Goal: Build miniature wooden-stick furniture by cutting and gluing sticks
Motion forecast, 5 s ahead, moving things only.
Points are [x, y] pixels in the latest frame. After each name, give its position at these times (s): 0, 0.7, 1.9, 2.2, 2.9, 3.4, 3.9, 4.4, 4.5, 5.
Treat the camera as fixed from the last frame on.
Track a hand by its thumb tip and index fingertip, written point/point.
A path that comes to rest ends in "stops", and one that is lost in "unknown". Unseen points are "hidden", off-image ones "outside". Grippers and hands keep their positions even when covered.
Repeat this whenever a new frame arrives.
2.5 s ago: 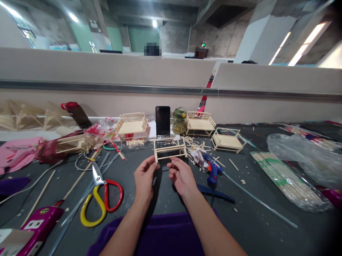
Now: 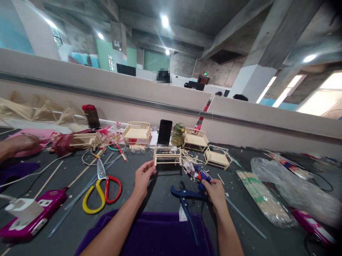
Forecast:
miniature wooden-stick bench: [167, 157] [167, 157] [167, 157] [167, 157] [167, 157] [167, 157] [166, 159] [162, 162] stops
blue hot glue gun: hidden [214, 167] [212, 169] [206, 172] [199, 171] stops
left hand: [157, 166]/[155, 162] [156, 166]/[153, 162] [152, 164]/[151, 161] [152, 164]/[150, 161] [148, 155]/[149, 156] [152, 147]/[155, 151] [150, 148]/[156, 154] [148, 152]/[152, 158] [148, 152]/[151, 158] [147, 154]/[148, 160]

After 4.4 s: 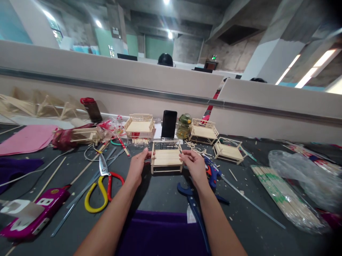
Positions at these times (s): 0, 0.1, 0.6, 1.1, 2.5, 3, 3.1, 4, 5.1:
left hand: [149, 147]/[155, 153] [150, 148]/[154, 154] [149, 149]/[151, 155] [149, 150]/[151, 155] [150, 152]/[151, 161] stops
right hand: [181, 155]/[182, 153] [181, 156]/[182, 153] [184, 156]/[183, 155] [181, 173]/[177, 177] [175, 178]/[171, 184] [173, 178]/[168, 179] [173, 179]/[168, 181] [191, 158]/[188, 153] [189, 164]/[185, 156]

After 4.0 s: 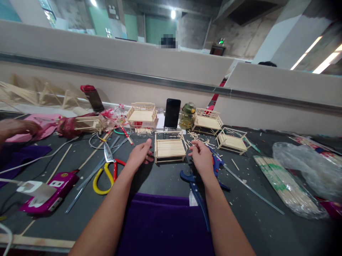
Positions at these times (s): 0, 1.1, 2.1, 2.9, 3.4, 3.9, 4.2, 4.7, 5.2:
left hand: [151, 139]/[153, 148] [153, 140]/[155, 149] [148, 139]/[150, 143] [138, 139]/[135, 150] [146, 137]/[146, 142] [155, 140]/[154, 144] [155, 139]/[155, 144] [146, 135]/[150, 140] [141, 135]/[145, 138]
right hand: [194, 147]/[190, 143] [192, 153]/[187, 145] [195, 149]/[189, 142] [198, 146]/[193, 140] [197, 145]/[191, 141] [189, 145]/[185, 143] [188, 145]/[183, 145] [183, 146]/[178, 149] [189, 143]/[183, 143]

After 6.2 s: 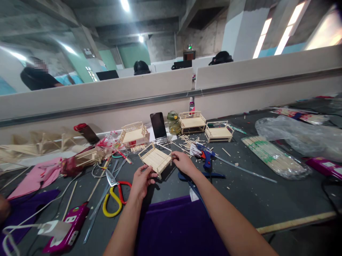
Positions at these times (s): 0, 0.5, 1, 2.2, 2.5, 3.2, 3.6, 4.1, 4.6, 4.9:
long thin wooden stick: hidden hidden hidden hidden hidden hidden hidden [175, 150] [193, 159] [193, 171]
left hand: [153, 166]/[149, 166] [153, 166]/[149, 165] [153, 166]/[149, 166] [146, 164]/[147, 164] [147, 164]/[148, 163] [140, 164]/[139, 162] [135, 164]/[136, 163] [135, 164]/[136, 163] [137, 163]/[139, 163] [138, 163]/[140, 163]
right hand: [175, 161]/[169, 157] [174, 165]/[167, 162] [174, 164]/[168, 161] [169, 163]/[164, 154] [170, 162]/[164, 153] [180, 153]/[178, 150] [178, 153]/[177, 153] [180, 153]/[180, 155] [188, 156]/[187, 149] [197, 175]/[190, 174]

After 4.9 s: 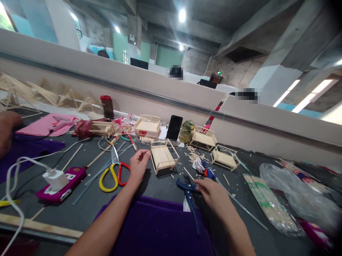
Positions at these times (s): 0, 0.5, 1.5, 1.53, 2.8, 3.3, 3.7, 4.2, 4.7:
miniature wooden-stick bench: [164, 157] [164, 157] [164, 157] [164, 157] [165, 152] [163, 151] stops
long thin wooden stick: [196, 182] [190, 182] [188, 182] [187, 181] [180, 167] [180, 159] [179, 158] [176, 158] [176, 158]
left hand: [150, 153]/[151, 153] [149, 152]/[150, 153] [164, 162]/[166, 156] [165, 162]/[166, 158] [158, 160]/[158, 153] [158, 154]/[157, 153] [158, 153]/[156, 150] [159, 159]/[155, 148] [159, 160]/[155, 149]
right hand: [199, 188]/[192, 184] [192, 185]/[186, 185] [188, 179]/[184, 177] [188, 178]/[183, 176] [184, 156]/[181, 162] [182, 152]/[180, 157] [184, 155]/[185, 157] [179, 154]/[180, 158] [179, 154]/[179, 158]

